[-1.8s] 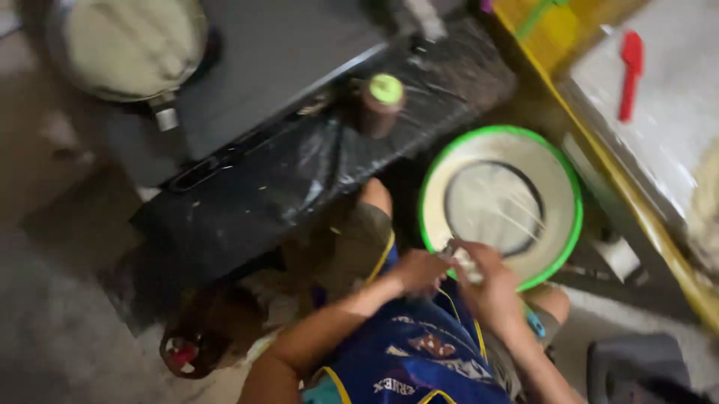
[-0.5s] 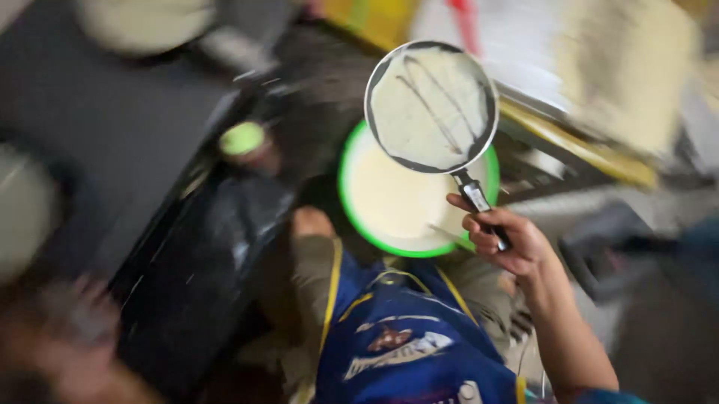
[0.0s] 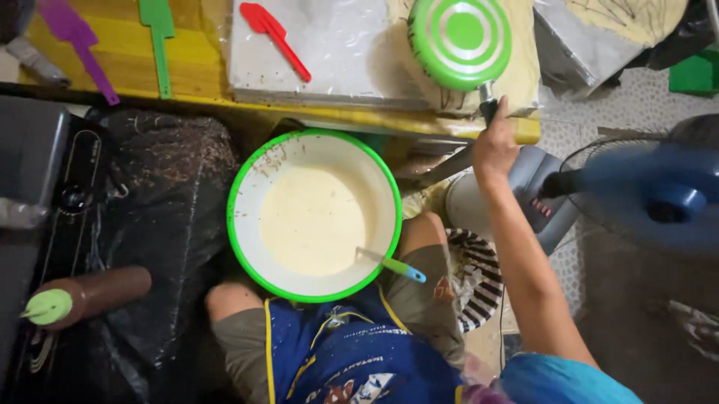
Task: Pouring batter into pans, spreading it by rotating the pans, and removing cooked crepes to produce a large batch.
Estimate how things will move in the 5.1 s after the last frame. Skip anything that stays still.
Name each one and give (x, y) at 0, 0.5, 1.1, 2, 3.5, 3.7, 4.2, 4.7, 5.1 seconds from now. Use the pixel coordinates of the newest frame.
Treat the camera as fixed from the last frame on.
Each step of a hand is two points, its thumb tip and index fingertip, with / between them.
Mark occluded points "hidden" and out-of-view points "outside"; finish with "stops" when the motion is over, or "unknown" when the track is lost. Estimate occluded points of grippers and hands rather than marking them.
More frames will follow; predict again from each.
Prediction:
green frying pan with black handle: (461, 36) (453, 22) (110, 207) outside (349, 46) (48, 227) outside (338, 259) (329, 261)
chocolate squeeze bottle with green cap: (88, 296) (88, 296) (88, 296) (88, 296) (88, 296) (102, 283) (137, 251) (378, 245) (397, 299)
right hand: (495, 128)/(508, 94) (519, 87)/(517, 62) (265, 298)/(270, 344) (469, 17)/(464, 16) (456, 133)/(454, 124) (346, 230)/(321, 202) (122, 275)/(129, 231) (379, 284)/(377, 242) (388, 313)/(399, 265)

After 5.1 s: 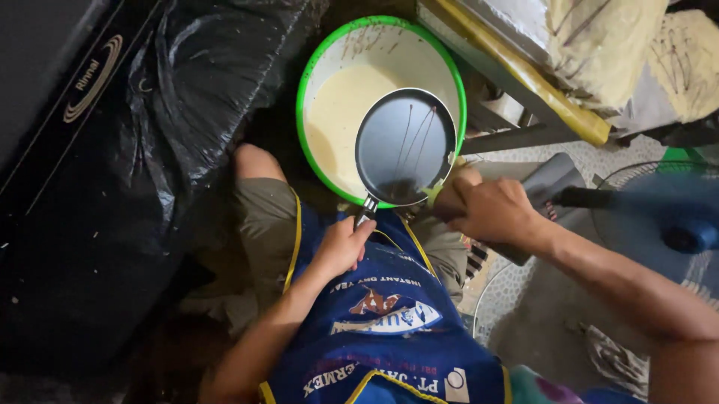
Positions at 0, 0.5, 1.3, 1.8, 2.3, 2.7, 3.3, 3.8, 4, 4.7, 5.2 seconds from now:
green frying pan with black handle: (406, 147) (160, 113) (317, 61) (509, 161) (520, 223) (365, 97) (334, 115) (354, 106) (356, 106) (352, 98) (391, 97)
chocolate squeeze bottle with green cap: (461, 202) (340, 55) (174, 39) stops
red spatula: outside outside outside (515, 215) (552, 260) (496, 21) hidden hidden hidden hidden hidden
ladle with green and blue handle: (435, 194) (435, 194) (435, 194) (435, 194) (435, 194) (435, 194) (422, 181) (460, 167) (452, 151) (450, 100) (439, 135)
left hand: (371, 222)/(365, 242) (225, 248)/(235, 269) (319, 180)/(320, 202) (445, 221)/(429, 239) (454, 262)/(437, 278) (345, 209)/(335, 227) (307, 200)/(302, 226) (308, 173)/(285, 184) (322, 167)/(313, 187) (326, 168)/(328, 188) (359, 165)/(357, 186)
right hand: (449, 210)/(469, 176) (313, 70)/(341, 21) outside (513, 238)/(517, 229) (526, 270)/(532, 263) (495, 79)/(507, 42) (436, 191)/(437, 189) (502, 193)/(503, 176) (504, 194)/(498, 170) (487, 158)/(489, 131) (487, 189)/(481, 166)

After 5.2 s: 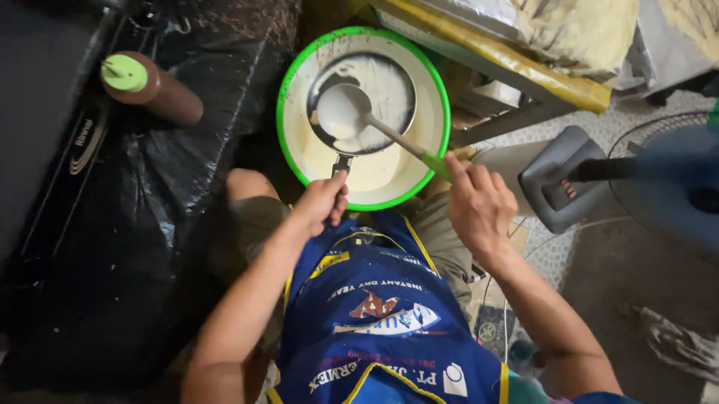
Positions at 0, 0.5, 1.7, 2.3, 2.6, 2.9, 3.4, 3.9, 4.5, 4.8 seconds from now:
green frying pan with black handle: (363, 103) (374, 139) (383, 130) (384, 131) (380, 130) (341, 120) (333, 118) (271, 143) outside outside
ladle with green and blue handle: (391, 134) (416, 126) (437, 105) (420, 109) (439, 101) (456, 116) (410, 185) (425, 199) stops
left hand: (343, 172)/(346, 193) (345, 194)/(336, 211) (355, 203)/(354, 220) (352, 205)/(348, 223) (347, 204)/(343, 222) (317, 204)/(313, 219) (311, 205)/(307, 224) (275, 258)/(282, 284) (18, 138)/(65, 166) outside/(40, 28)
right hand: (461, 177)/(449, 156) (460, 182)/(459, 155) (494, 164)/(486, 140) (487, 167)/(475, 144) (500, 166)/(492, 144) (495, 180)/(497, 155) (432, 212)/(424, 193) (371, 106)/(369, 96) outside (405, 22)/(382, 29)

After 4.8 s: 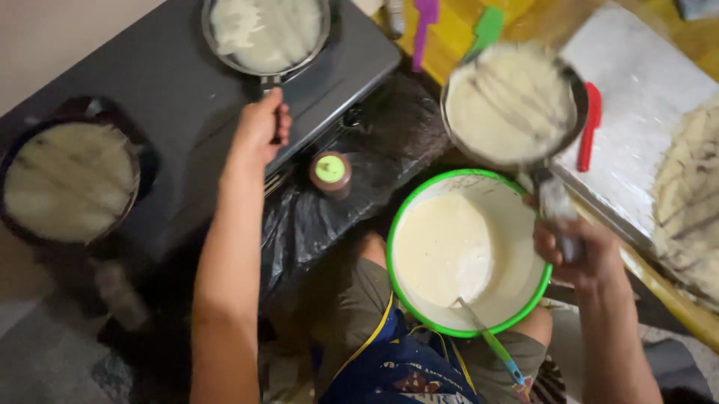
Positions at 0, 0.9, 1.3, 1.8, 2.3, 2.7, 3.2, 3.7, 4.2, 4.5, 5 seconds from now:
green frying pan with black handle: (266, 22) (270, 54) (270, 54) (270, 54) (270, 54) (270, 54) (270, 54) (270, 54) (270, 54) (270, 54) hidden
dark frying pan with wrapped handle: (513, 104) (712, 220) (718, 201) (302, 178) (240, 229) (457, 276) (477, 289) (451, 265) (312, 185) (193, 190) (455, 206)
chocolate squeeze bottle with green cap: (331, 176) (331, 176) (331, 176) (352, 175) (372, 175) (498, 331) (536, 360) (520, 300) (442, 195) (352, 163) (342, 164)
red spatula: (589, 126) (589, 126) (589, 126) (589, 126) (589, 126) (589, 126) (589, 126) (589, 126) (589, 126) (589, 126) (599, 164)
right hand: (562, 224)/(534, 214) (689, 312)/(716, 298) (709, 297)/outside (382, 275)/(373, 277) (369, 187)/(376, 177) (487, 344)/(507, 310) (520, 372)/(545, 345) (496, 316)/(524, 295) (416, 206)/(454, 171) (336, 193)/(372, 145) (598, 196)/(615, 171)

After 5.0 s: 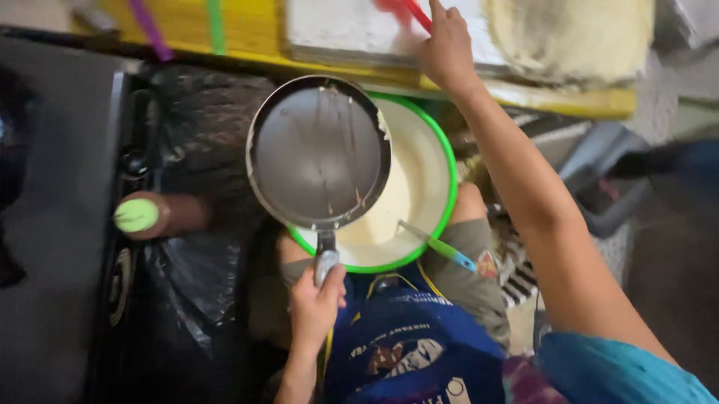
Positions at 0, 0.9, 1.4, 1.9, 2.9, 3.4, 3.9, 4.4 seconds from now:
dark frying pan with wrapped handle: (319, 151) (556, 259) (484, 218) (273, 216) (331, 200) (311, 192) (329, 164) (388, 198)
red spatula: (413, 11) (529, 260) (548, 251) (423, 46) hidden hidden (402, 78) hidden
ladle with green and blue handle: (436, 245) (436, 245) (436, 245) (436, 245) (437, 226) (390, 206) (396, 224) (416, 198)
left hand: (342, 270)/(338, 280) (512, 321)/(488, 324) (431, 319)/(422, 326) (318, 328)/(317, 341) (324, 275)/(315, 283) (314, 256)/(322, 266) (364, 253)/(366, 258) (373, 267)/(370, 278)
right hand: (434, 44)/(431, 7) (523, 295)/(528, 274) (551, 268)/(549, 260) (421, 73)/(430, 43) (502, 241)/(491, 218) (470, 227)/(454, 209) (479, 249)/(461, 232) (479, 239)/(473, 208)

